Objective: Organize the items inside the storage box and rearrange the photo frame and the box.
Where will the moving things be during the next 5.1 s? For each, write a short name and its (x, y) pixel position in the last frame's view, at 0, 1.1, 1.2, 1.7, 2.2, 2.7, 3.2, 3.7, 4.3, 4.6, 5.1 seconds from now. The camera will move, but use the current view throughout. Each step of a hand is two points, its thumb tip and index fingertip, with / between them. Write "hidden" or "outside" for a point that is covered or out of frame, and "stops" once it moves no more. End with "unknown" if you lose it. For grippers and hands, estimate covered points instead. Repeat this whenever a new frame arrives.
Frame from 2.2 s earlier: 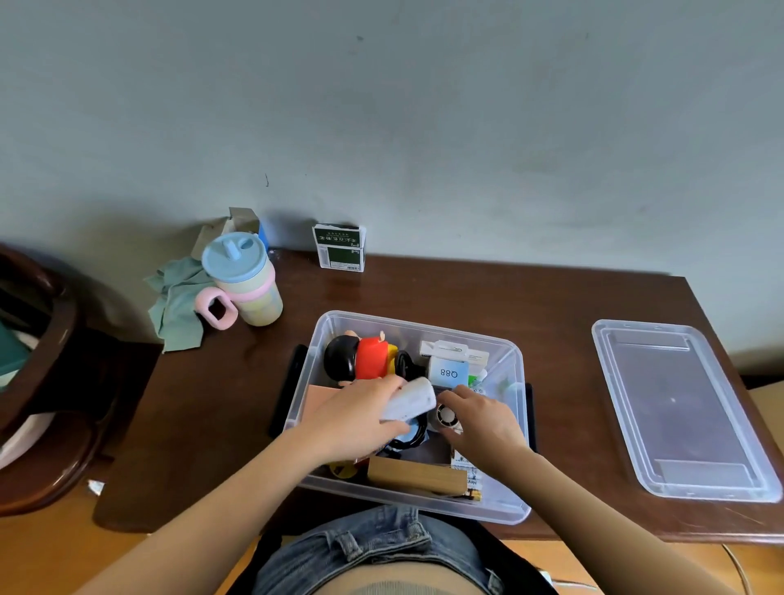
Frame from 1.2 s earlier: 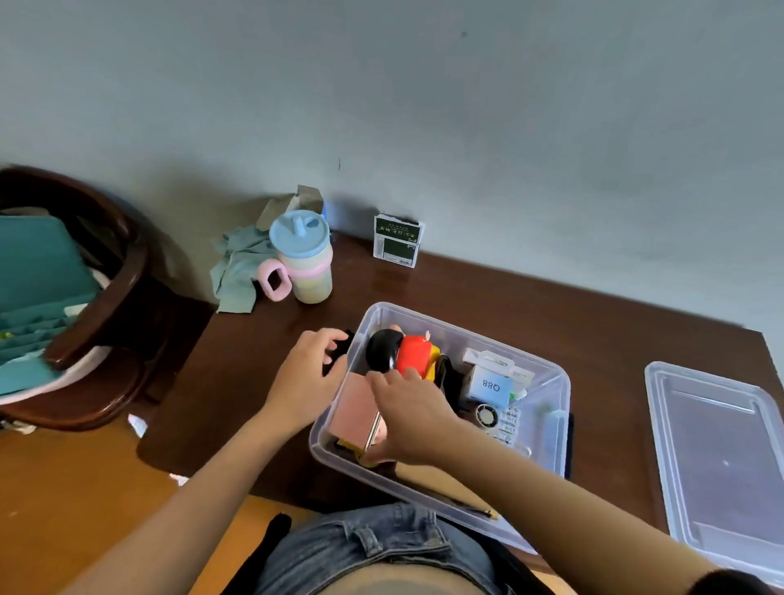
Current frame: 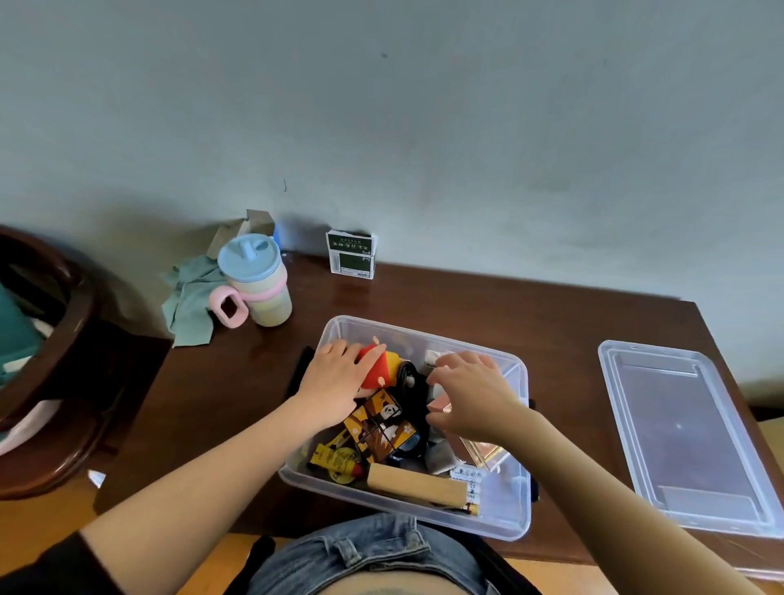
pink rose display box: (472, 439) (469, 440) (469, 440) (460, 453) (458, 442) (419, 383) (364, 378) (336, 359) (318, 354) (312, 352) (310, 352)
cartoon boy figurine in red shirt: (376, 367) (338, 348) (338, 347) (361, 364) (360, 368) (364, 375) stops
round black item with yellow label: (342, 465) (342, 465) (342, 465) (342, 465) (342, 465) (342, 465) (342, 465) (342, 465) (349, 459) (353, 457) (358, 453)
left hand: (372, 383)/(384, 332) (353, 352)/(327, 332) (357, 353)/(327, 333) (376, 385)/(358, 340) (372, 375)/(371, 347) (397, 347)/(409, 331) (354, 354)/(355, 330) (313, 338)/(329, 327) (304, 338)/(315, 330) (296, 340)/(312, 329) (295, 339)/(312, 327)
right hand: (422, 408)/(425, 381) (385, 378)/(388, 366) (401, 382)/(401, 372) (428, 450)/(445, 378) (479, 477)/(438, 396) (426, 369)/(432, 353) (475, 363)/(479, 394) (377, 408)/(368, 411) (335, 441)/(323, 418) (359, 453)/(334, 428) (363, 437)/(342, 438)

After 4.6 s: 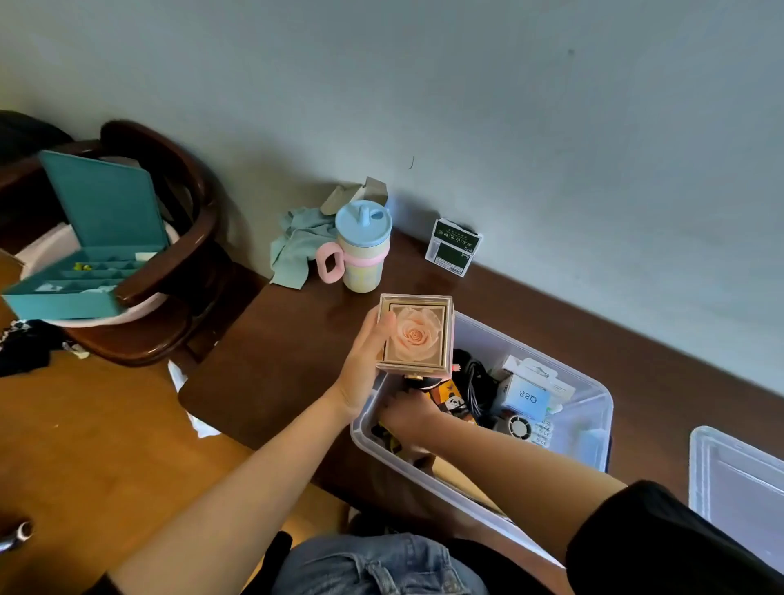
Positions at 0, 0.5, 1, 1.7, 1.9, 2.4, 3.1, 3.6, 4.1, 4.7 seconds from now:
pink rose display box: (415, 334) (416, 334) (431, 385) (440, 434) (431, 437) (433, 436) (429, 441) (421, 436) (421, 436) hidden
orange panda puzzle cube: (447, 399) (447, 399) (447, 399) (447, 399) (447, 399) (447, 399) (486, 430) (486, 425) (455, 420) (435, 420)
round black item with yellow label: (406, 442) (410, 440) (452, 434) (488, 461) (486, 450) (488, 400) (494, 384) stops
left hand: (393, 315)/(405, 308) (392, 314)/(406, 307) (428, 356)/(419, 338) (435, 406)/(406, 387) (415, 418)/(398, 395) (415, 398)/(404, 394) (427, 411)/(427, 397) (426, 408)/(411, 407) (406, 333)/(428, 341) (416, 353)/(432, 361)
right hand: (406, 440)/(388, 406) (417, 427)/(396, 419) (452, 418)/(429, 406) (479, 454)/(490, 450) (481, 434)/(472, 426) (495, 393)/(475, 372) (470, 417)/(474, 385) (470, 422)/(466, 387) (442, 392)/(441, 384) (442, 410)/(439, 383)

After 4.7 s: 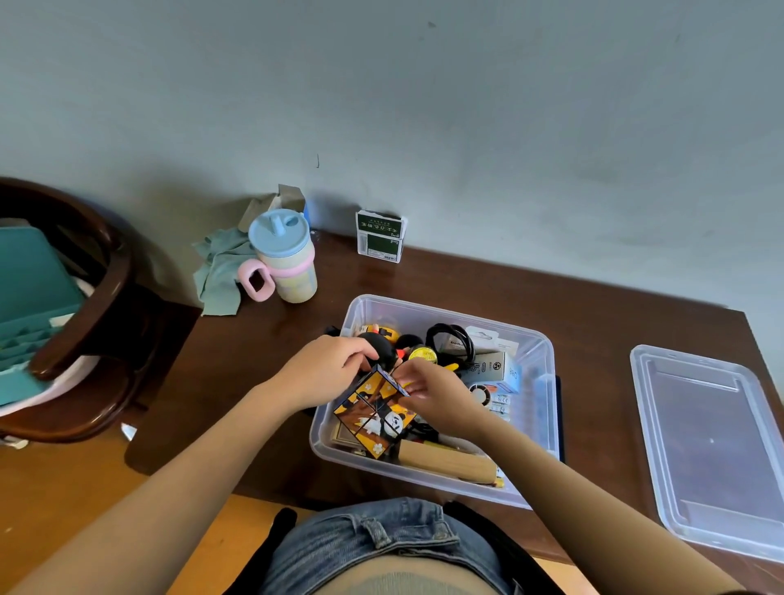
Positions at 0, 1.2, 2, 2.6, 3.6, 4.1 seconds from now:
orange panda puzzle cube: (375, 411) (371, 426) (370, 422) (366, 424) (362, 430) (361, 432)
coiled black cable: hidden (419, 415) (410, 428) hidden (413, 399) hidden
left hand: (358, 349)/(377, 352) (376, 387)/(372, 394) (406, 384)/(404, 393) (403, 384)/(403, 397) (394, 395)/(401, 400) (376, 397)/(392, 391)
right hand: (397, 397)/(389, 372) (433, 414)/(409, 417) (412, 418)/(398, 408) (413, 434)/(391, 405) (422, 407)/(414, 403) (428, 408)/(420, 401)

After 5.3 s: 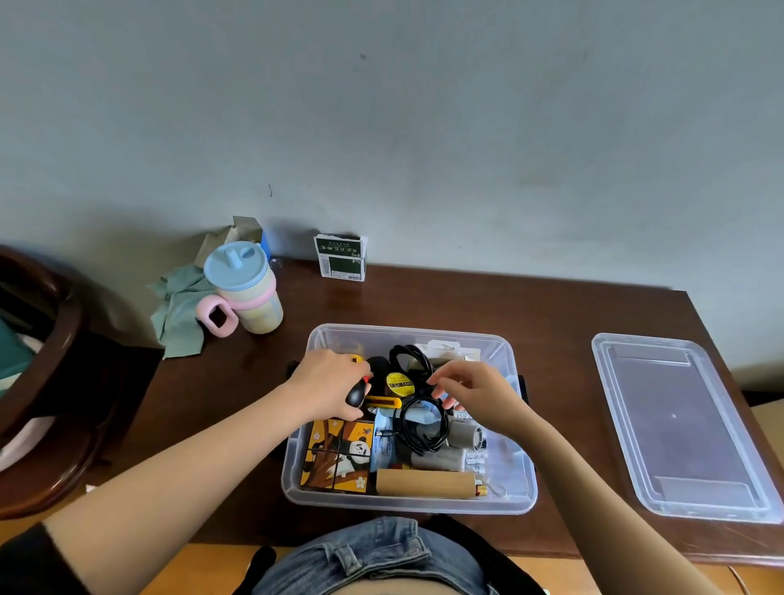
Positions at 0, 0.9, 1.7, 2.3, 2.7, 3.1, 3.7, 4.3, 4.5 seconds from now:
cartoon boy figurine in red shirt: (354, 390) (449, 421) (429, 445) stops
yellow tape measure: (356, 358) (356, 358) (355, 360) (355, 361) (432, 431) (461, 450) stops
yellow utility knife: (383, 401) (383, 401) (354, 390) (396, 387) (485, 425) (454, 412) stops
blue wet wipe packet: (382, 440) (382, 440) (382, 440) (382, 440) (382, 440) (380, 442) (377, 444) (366, 358) (371, 343)
left hand: (369, 404)/(370, 364) (444, 425)/(448, 391) (341, 362)/(352, 356) (359, 355)/(338, 361) (428, 424)/(430, 410) (441, 437)/(456, 417) (374, 411)/(372, 411) (335, 345)/(329, 355) (314, 343)/(322, 336)
right hand: (440, 378)/(428, 385) (460, 361)/(449, 374) (374, 388)/(369, 387) (426, 388)/(428, 389) (502, 424)/(493, 423) (436, 383)/(435, 388) (403, 387)/(401, 395) (382, 357)/(378, 354) (397, 340)/(394, 330)

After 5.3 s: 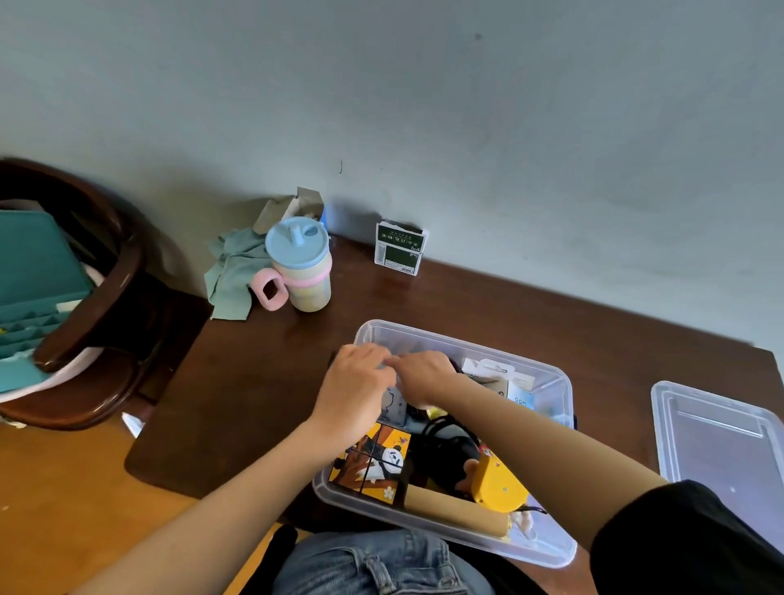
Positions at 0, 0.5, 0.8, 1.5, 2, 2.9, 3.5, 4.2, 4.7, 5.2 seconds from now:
blue wet wipe packet: (392, 404) (390, 377) (392, 374) (398, 388) (398, 388) (398, 388) hidden hidden hidden hidden
blue wet wipe packet: hidden hidden hidden hidden (424, 421) (423, 379) (405, 395) (396, 394) stops
left hand: (366, 388)/(389, 381) (371, 407)/(368, 418) (375, 410)/(379, 420) (377, 413)/(380, 427) (395, 407)/(390, 412) (401, 355)/(415, 346) (364, 345)/(377, 327) stops
right hand: (401, 378)/(388, 359) (425, 378)/(418, 368) (425, 387)/(421, 379) (411, 394)/(408, 355) (440, 390)/(438, 389) (443, 389)/(435, 380) (411, 392)/(418, 394) (388, 393)/(410, 392) (400, 406)/(407, 403) (413, 403)/(415, 406)

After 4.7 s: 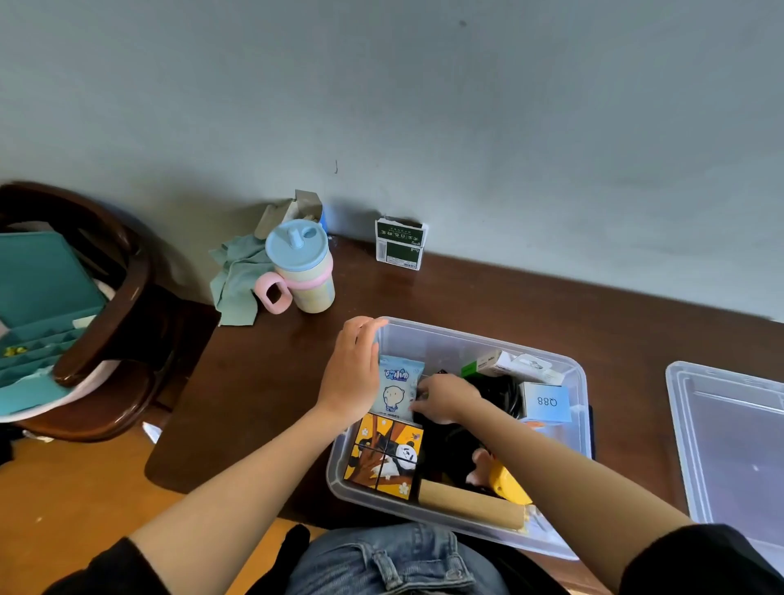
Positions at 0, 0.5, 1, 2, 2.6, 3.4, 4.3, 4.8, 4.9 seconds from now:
cartoon boy figurine in red shirt: (475, 465) (475, 465) (475, 465) (475, 465) (475, 465) (508, 453) (406, 380) stops
yellow tape measure: (508, 483) (508, 483) (508, 483) (508, 483) (526, 484) (572, 454) (503, 467) stops
left hand: (370, 336)/(382, 318) (371, 338)/(382, 319) (371, 339)/(382, 320) (404, 398)/(424, 400) (431, 395)/(441, 394) (501, 460)/(492, 428) (446, 368)/(390, 352) (421, 355)/(412, 340) (421, 359)/(420, 344)
right hand: (408, 401)/(416, 397) (422, 398)/(424, 400) (460, 380)/(445, 383) (546, 411)/(542, 374) (490, 462)/(513, 433) (554, 442)/(551, 415) (424, 374)/(418, 351) (420, 386)/(410, 380) (415, 389)/(406, 379)

